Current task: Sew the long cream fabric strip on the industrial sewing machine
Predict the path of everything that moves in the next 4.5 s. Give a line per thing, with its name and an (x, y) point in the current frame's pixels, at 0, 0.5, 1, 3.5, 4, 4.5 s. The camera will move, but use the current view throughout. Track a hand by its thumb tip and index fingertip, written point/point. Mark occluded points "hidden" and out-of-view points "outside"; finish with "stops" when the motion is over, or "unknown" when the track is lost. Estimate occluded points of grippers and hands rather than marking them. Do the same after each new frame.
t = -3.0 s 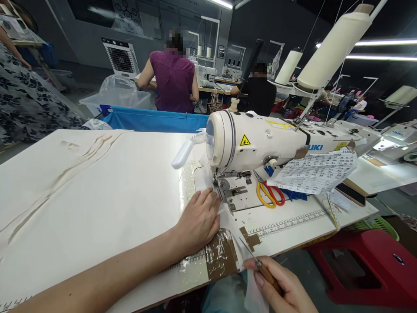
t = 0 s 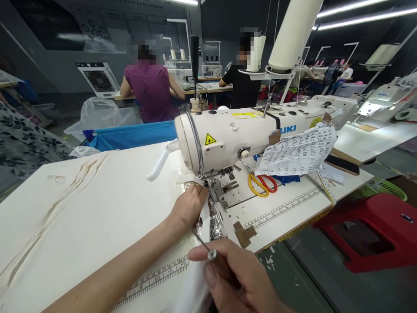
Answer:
wooden-handled awl: (214, 256) (227, 218) (215, 203) hidden hidden (248, 247)
sheer white fabric piece: (201, 256) (220, 229) (211, 219) (224, 237) (231, 243) (227, 257)
left hand: (200, 197)/(207, 197) (203, 192)/(204, 195) (204, 194)/(206, 195) (201, 210)/(212, 198) (197, 206)/(212, 196) (200, 200)/(211, 195)
right hand: (207, 264)/(185, 261) (229, 223)/(224, 208) (220, 218)/(214, 205) unknown

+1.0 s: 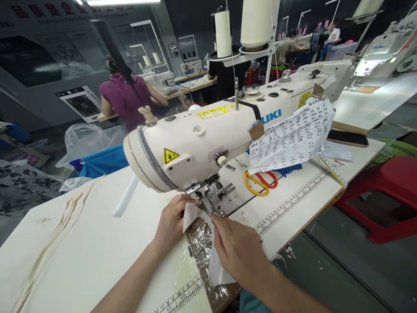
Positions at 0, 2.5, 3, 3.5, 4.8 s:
wooden-handled awl: (211, 215) hidden hidden (254, 262) (220, 234)
sheer white fabric piece: (208, 235) (228, 252) (235, 257) (231, 278) (211, 260)
narrow cream fabric strip: hidden hidden hidden (229, 236) (214, 218)
left hand: (196, 207)/(199, 207) (197, 225)/(208, 209) (192, 222)/(206, 206) (193, 215)/(206, 205) (194, 217)/(202, 205)

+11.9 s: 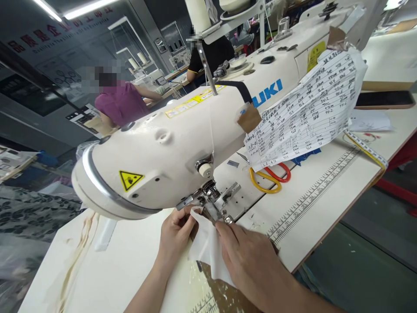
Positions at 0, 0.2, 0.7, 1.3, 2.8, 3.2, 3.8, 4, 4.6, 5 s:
wooden-handled awl: (213, 223) (213, 223) (212, 221) (212, 220) (223, 241) (281, 303) (286, 293) (281, 292) (261, 273) (243, 260)
sheer white fabric piece: (206, 243) (206, 244) (207, 244) (211, 249) (214, 264) (238, 288) (244, 287) (241, 282) (237, 272) (229, 259)
narrow cream fabric strip: hidden hidden hidden hidden (222, 227) (240, 249) (241, 250) (238, 248) (235, 246) (227, 239)
left hand: (199, 210)/(200, 217) (198, 211)/(200, 216) (196, 212)/(201, 214) (197, 214)/(200, 211) (192, 224)/(209, 217) (204, 230)/(213, 215) (206, 235)/(213, 213) (207, 234)/(212, 212) (216, 245)/(215, 217) (216, 245)/(217, 219)
right hand: (228, 240)/(216, 226) (228, 239)/(216, 228) (231, 241)/(215, 227) (233, 241)/(215, 223) (238, 254)/(223, 237) (281, 300)/(263, 276) (282, 299)/(277, 272) (276, 296)/(270, 270) (264, 279)/(249, 267) (250, 267)/(237, 259)

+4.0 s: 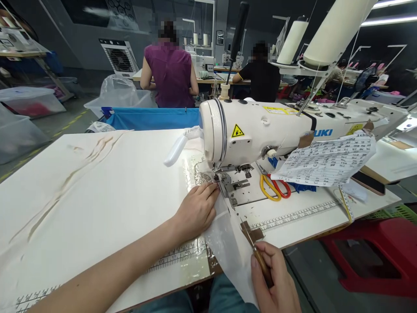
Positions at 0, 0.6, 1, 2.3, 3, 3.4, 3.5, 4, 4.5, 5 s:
wooden-handled awl: (259, 258) (248, 242) (239, 230) (264, 227) (268, 225) (267, 223) (267, 222) (264, 229) (226, 221) (218, 204)
sheer white fabric piece: (229, 243) (229, 236) (226, 226) (219, 209) (206, 184) (206, 180) (205, 180) (204, 173) (203, 169) (203, 168)
narrow cream fabric strip: (236, 222) (234, 219) (231, 212) (238, 235) (238, 236) (239, 236) (238, 236) (239, 235) (222, 200) (220, 194)
left hand: (214, 203)/(222, 190) (218, 213)/(223, 194) (218, 214)/(224, 197) (217, 208)/(222, 194) (220, 211)/(223, 196) (221, 212)/(224, 197) (221, 213)/(224, 196) (220, 206)/(221, 192) (213, 200)/(218, 191) (212, 197)/(217, 188)
right hand: (257, 257)/(253, 246) (249, 247)/(240, 236) (243, 236)/(234, 227) (258, 227)/(253, 224) (261, 223)/(257, 222) (260, 222)/(257, 221) (260, 223)/(257, 221) (260, 229)/(258, 225) (222, 214)/(215, 207) (222, 212)/(216, 203)

